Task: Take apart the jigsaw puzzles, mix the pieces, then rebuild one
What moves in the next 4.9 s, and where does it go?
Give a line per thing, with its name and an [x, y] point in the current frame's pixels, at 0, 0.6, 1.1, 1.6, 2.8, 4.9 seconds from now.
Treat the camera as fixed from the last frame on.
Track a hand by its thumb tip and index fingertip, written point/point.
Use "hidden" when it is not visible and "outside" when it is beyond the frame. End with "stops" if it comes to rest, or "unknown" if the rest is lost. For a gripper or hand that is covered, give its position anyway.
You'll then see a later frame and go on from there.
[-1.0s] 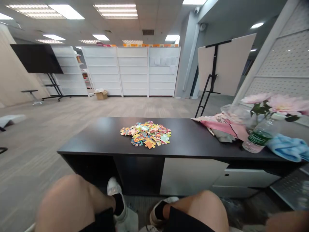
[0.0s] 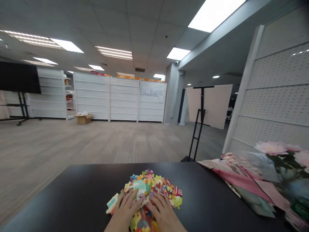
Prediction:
pile of colorful jigsaw puzzle pieces: [147, 193] [150, 196] [154, 203] [147, 197] [152, 208] [157, 201]
left hand: [133, 216]/[143, 196] [150, 220]/[159, 201] outside/[144, 192] [129, 229]/[138, 217] [146, 224]/[154, 207] [150, 185]/[147, 184]
right hand: [150, 224]/[145, 205] outside/[158, 200] [173, 216]/[171, 193] outside/[147, 207] unknown

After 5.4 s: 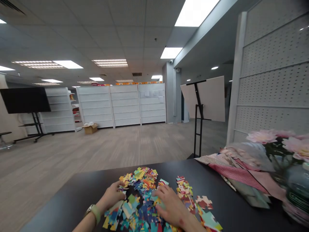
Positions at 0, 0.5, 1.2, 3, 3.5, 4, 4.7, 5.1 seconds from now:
pile of colorful jigsaw puzzle pieces: [147, 201] [152, 205] [161, 206] [151, 200] [155, 198] [156, 198] [171, 198] [156, 198]
left hand: [125, 197]/[125, 187] [112, 204]/[118, 187] [184, 181]/[180, 178] unknown
right hand: [158, 207]/[154, 198] [170, 186]/[167, 189] [183, 187]/[180, 179] [183, 172]/[180, 166] [165, 215]/[163, 189] [178, 207]/[170, 195] [217, 198]/[216, 190] [199, 201]/[198, 188]

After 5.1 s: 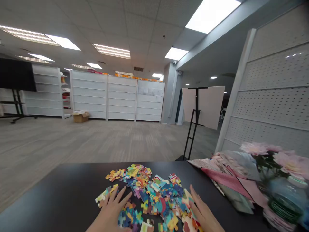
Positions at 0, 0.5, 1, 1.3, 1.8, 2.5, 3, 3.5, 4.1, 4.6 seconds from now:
pile of colorful jigsaw puzzle pieces: [150, 197] [146, 193] [151, 198] [148, 198] [146, 197] [142, 202] [140, 208] [141, 197] [139, 200] [137, 193]
left hand: [130, 230]/[133, 193] [139, 183]/[138, 163] [143, 184]/[145, 174] [136, 184]/[140, 175] [159, 202]/[160, 189] [124, 202]/[129, 186] outside/[135, 198] outside/[142, 189] [143, 228]/[135, 195] [144, 226]/[136, 211]
right hand: [191, 203]/[190, 189] [174, 203]/[172, 189] [167, 217]/[166, 188] [164, 223]/[160, 192] [159, 201]/[161, 180] [164, 209]/[162, 199] outside/[147, 190] [145, 195]/[154, 177] [138, 187]/[144, 182] [129, 194]/[132, 184]

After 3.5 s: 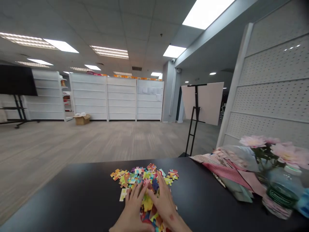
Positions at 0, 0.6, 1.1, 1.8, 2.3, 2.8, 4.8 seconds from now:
pile of colorful jigsaw puzzle pieces: [146, 192] [144, 194] [143, 188] [147, 192] [149, 195] [149, 194] [153, 193]
left hand: outside/[147, 184] [150, 220]/[140, 191] [151, 218]/[142, 205] [138, 208]/[142, 198] [141, 226]/[151, 206] [138, 231]/[146, 206] [138, 219]/[145, 207]
right hand: [150, 190]/[158, 173] [143, 183]/[148, 178] [135, 190]/[137, 181] [167, 176]/[166, 174] [175, 184]/[176, 174] [168, 196]/[161, 194] [190, 186]/[187, 181]

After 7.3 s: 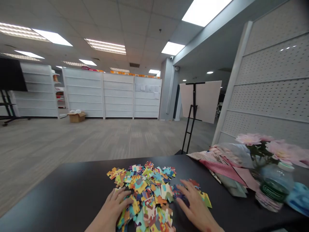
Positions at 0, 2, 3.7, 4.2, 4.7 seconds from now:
pile of colorful jigsaw puzzle pieces: [147, 193] [149, 192] [146, 188] [145, 187] [138, 192]
left hand: outside/[134, 204] [136, 231]/[137, 191] [125, 177]/[125, 171] [117, 218]/[120, 190] [119, 221]/[126, 191]

